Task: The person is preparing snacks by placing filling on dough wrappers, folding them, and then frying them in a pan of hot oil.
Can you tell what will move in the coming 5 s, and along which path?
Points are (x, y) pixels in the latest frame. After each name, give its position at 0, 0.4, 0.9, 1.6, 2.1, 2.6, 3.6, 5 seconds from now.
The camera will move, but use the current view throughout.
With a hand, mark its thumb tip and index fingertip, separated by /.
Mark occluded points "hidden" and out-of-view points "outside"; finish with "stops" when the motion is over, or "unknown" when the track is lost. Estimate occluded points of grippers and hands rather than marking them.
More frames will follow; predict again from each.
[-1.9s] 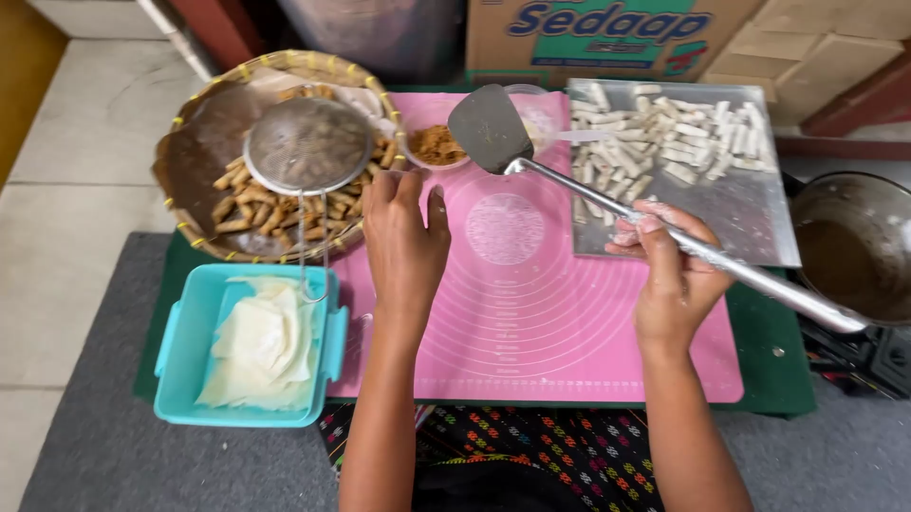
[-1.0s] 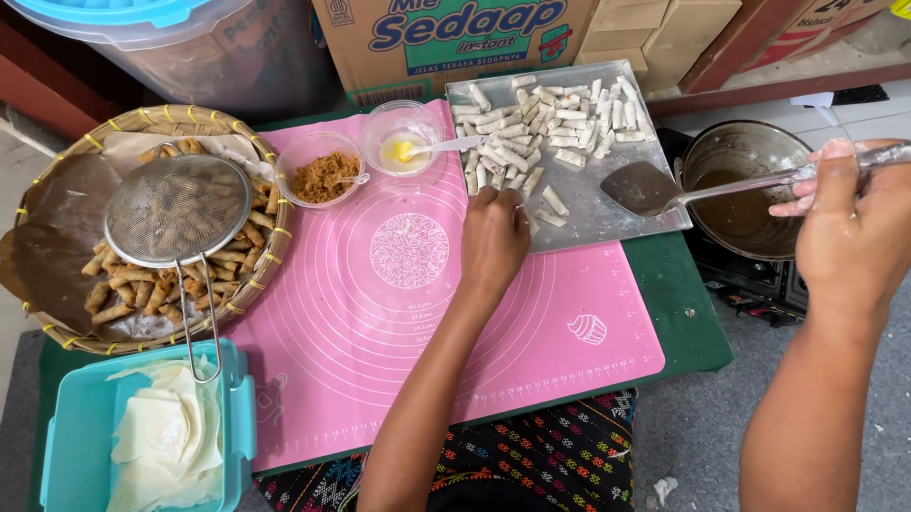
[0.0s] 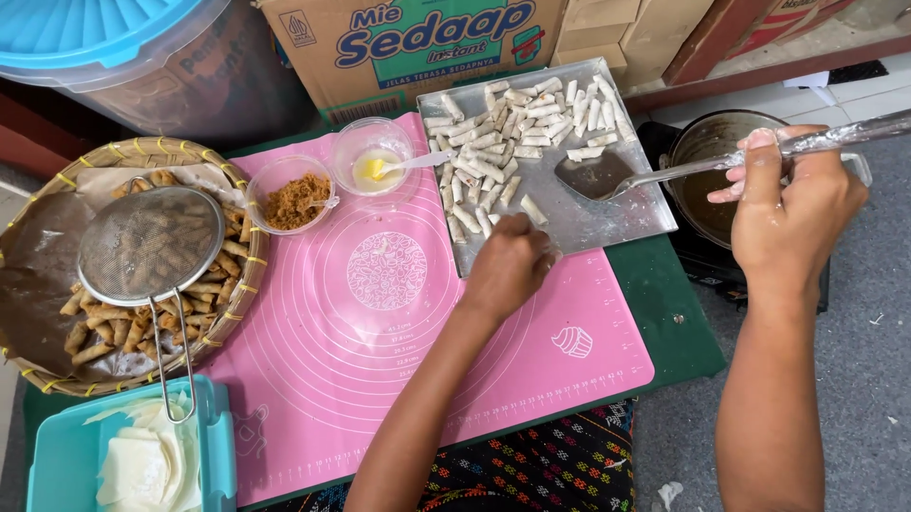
long metal spatula: (719, 162) (698, 155) (691, 175) (662, 171) (656, 186) (658, 198) (832, 184) (838, 230)
bunch of small raw white rolls: (567, 131) (567, 131) (567, 131) (560, 151) (560, 157) (560, 184) (667, 142) (723, 195)
left hand: (552, 254)/(540, 256) (534, 264)/(534, 277) (532, 272)/(529, 286) (533, 274)/(533, 289) (528, 275)/(528, 289) (527, 277)/(529, 290) (613, 252)/(604, 257) (716, 262)/(720, 265)
right hand: (768, 133)/(748, 150) (745, 128)/(730, 140) (764, 158)/(754, 161) (697, 157)/(680, 163) (709, 174)/(705, 170) (729, 175)/(699, 203) outside (844, 261)/(852, 254)

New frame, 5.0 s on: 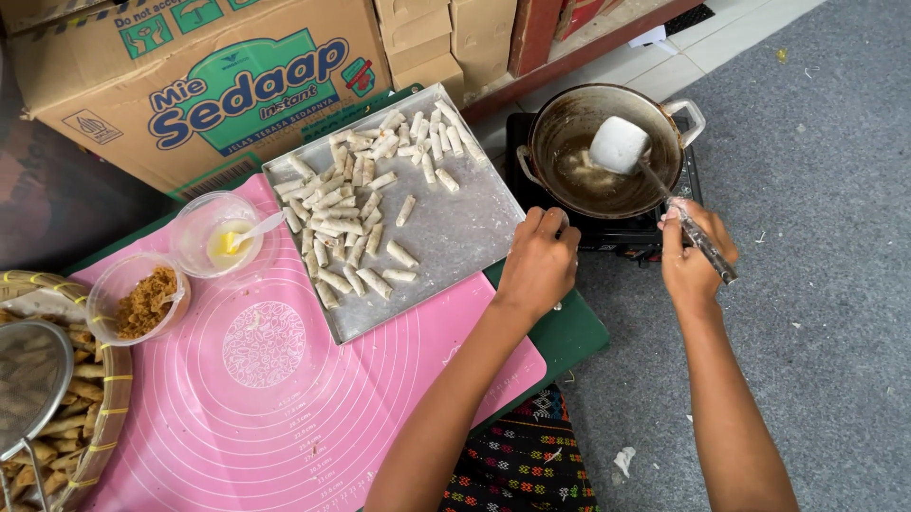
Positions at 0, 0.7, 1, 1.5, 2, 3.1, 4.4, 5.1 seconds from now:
long metal spatula: (659, 188) (660, 192) (688, 197) (593, 167) (150, 326) (76, 360) stops
triangular dough wrapper: hidden hidden hidden hidden hidden outside (99, 468) (275, 385)
left hand: (568, 245)/(571, 247) (526, 257)/(528, 249) (505, 266)/(508, 262) (360, 329)/(361, 312) outside/(3, 510) outside outside (216, 415)/(217, 407)
right hand: (678, 212)/(682, 204) (670, 218)/(673, 213) (708, 222)/(704, 215) (636, 218)/(632, 215) (51, 434)/(45, 430) outside outside/(43, 502) (211, 360)/(198, 347)

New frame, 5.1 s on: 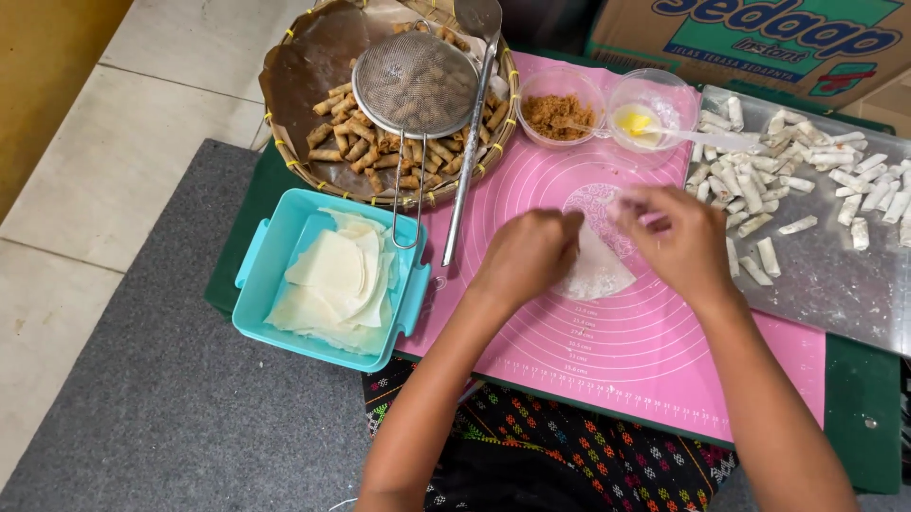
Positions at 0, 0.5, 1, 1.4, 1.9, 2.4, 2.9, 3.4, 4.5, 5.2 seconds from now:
small clear plastic spoon: (587, 129) (598, 122) (569, 110) (575, 112) (563, 113) (597, 131) (619, 271) (622, 265) (623, 270) (633, 221)
left hand: (568, 253)/(567, 247) (545, 155)/(548, 151) (541, 155)/(545, 150) (542, 159)/(545, 147) (540, 158)/(545, 144) (546, 180)/(545, 162) (574, 283)/(574, 261) (575, 278)/(573, 262) (578, 268)/(581, 265) (593, 237)/(587, 232)
right hand: (618, 215)/(622, 199) (607, 122)/(613, 109) (575, 110)/(576, 99) (589, 112)/(591, 103) (576, 111)/(579, 99) (627, 129)/(636, 118) (648, 270)/(656, 258) (657, 274)/(662, 268) (650, 279)/(651, 270) (664, 234)/(668, 219)

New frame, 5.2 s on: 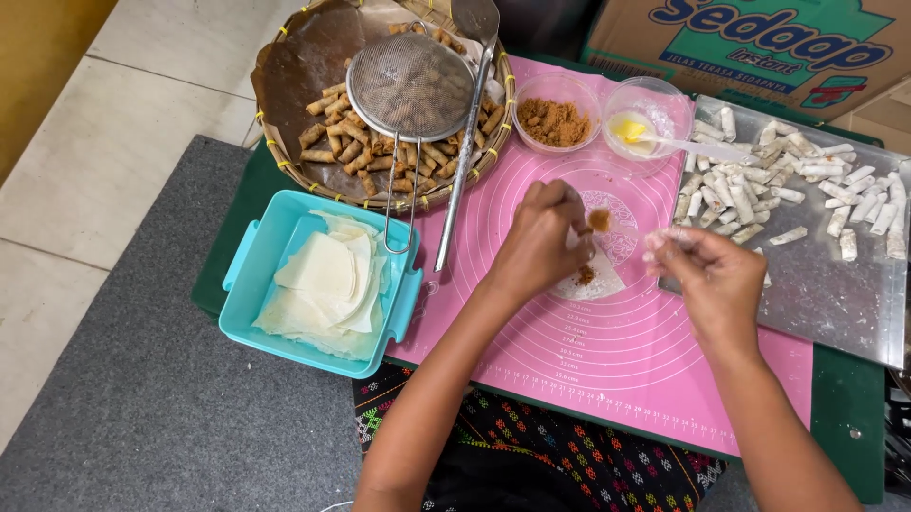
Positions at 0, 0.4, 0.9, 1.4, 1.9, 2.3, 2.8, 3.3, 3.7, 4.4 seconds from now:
small clear plastic spoon: (626, 229) (606, 121) (573, 126) (579, 123) (618, 236) (614, 269) (623, 248) (562, 131) (576, 135) (576, 135)
pastry brush with yellow bristles: (686, 145) (686, 145) (686, 145) (686, 145) (686, 145) (686, 145) (686, 145) (686, 145) (686, 145) (705, 123)
left hand: (586, 244)/(580, 239) (549, 138)/(543, 135) (541, 141)/(538, 137) (539, 143)/(538, 137) (533, 228)/(562, 217) (549, 270)/(558, 281) (570, 273)/(567, 275) (550, 164)/(551, 144) (595, 195)/(601, 184) (621, 179)/(627, 150)
right hand: (657, 244)/(661, 228) (632, 122)/(638, 110) (589, 124)/(589, 115) (605, 118)/(608, 109) (649, 239)/(650, 223) (644, 278)/(654, 256) (656, 256)/(658, 240) (575, 130)/(584, 117) (686, 155)/(685, 171) (697, 122)/(693, 122)

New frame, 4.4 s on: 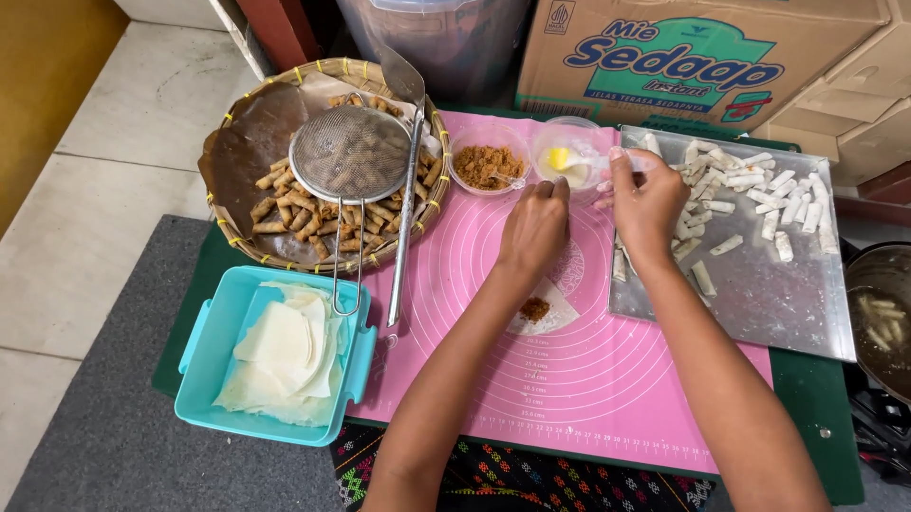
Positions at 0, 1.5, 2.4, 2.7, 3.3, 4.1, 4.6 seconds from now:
triangular dough wrapper: (541, 307) (541, 307) (541, 307) (541, 307) (523, 291) (542, 293) (541, 294)
pastry brush with yellow bristles: (605, 162) (597, 268) (602, 176) stops
left hand: (558, 213)/(560, 186) (500, 281)/(502, 265) (558, 223)/(560, 185) (547, 230)/(551, 180) (485, 305)/(488, 300) (526, 328)/(529, 316) (526, 326)/(526, 311)
right hand: (611, 157)/(608, 157) (629, 260)/(624, 261) (637, 177)/(638, 185) (630, 190)/(633, 200) (501, 331)/(510, 323) (556, 328)/(563, 322) (567, 324)/(579, 316)

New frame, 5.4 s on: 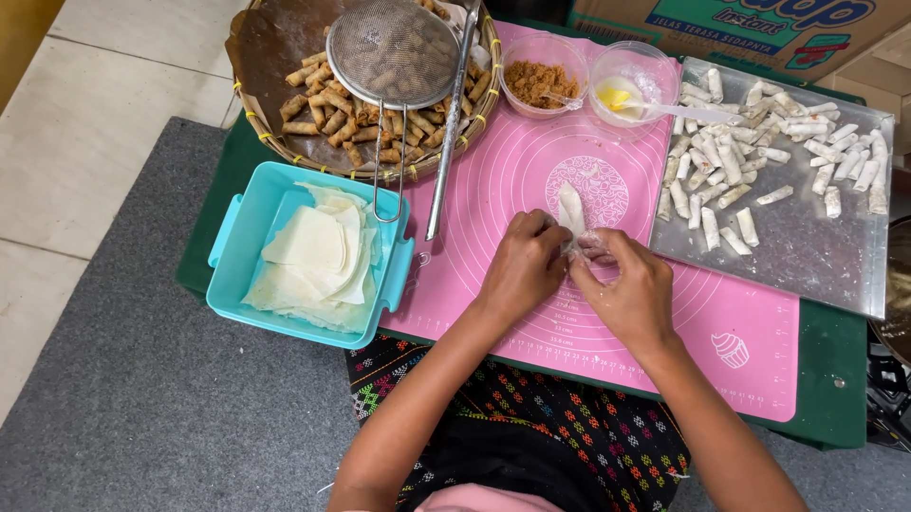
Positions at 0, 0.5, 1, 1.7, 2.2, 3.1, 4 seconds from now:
left hand: (563, 260)/(568, 239) (562, 270)/(567, 262) (576, 254)/(560, 258) (569, 259)/(570, 247) (563, 238)/(553, 237) (562, 231)/(569, 215) (563, 225)/(568, 215)
right hand: (576, 256)/(587, 242) (591, 251)/(585, 242) (598, 250)/(597, 244) (598, 245)/(595, 238) (595, 238)/(597, 227) (590, 231)/(589, 221) (591, 225)/(595, 202)

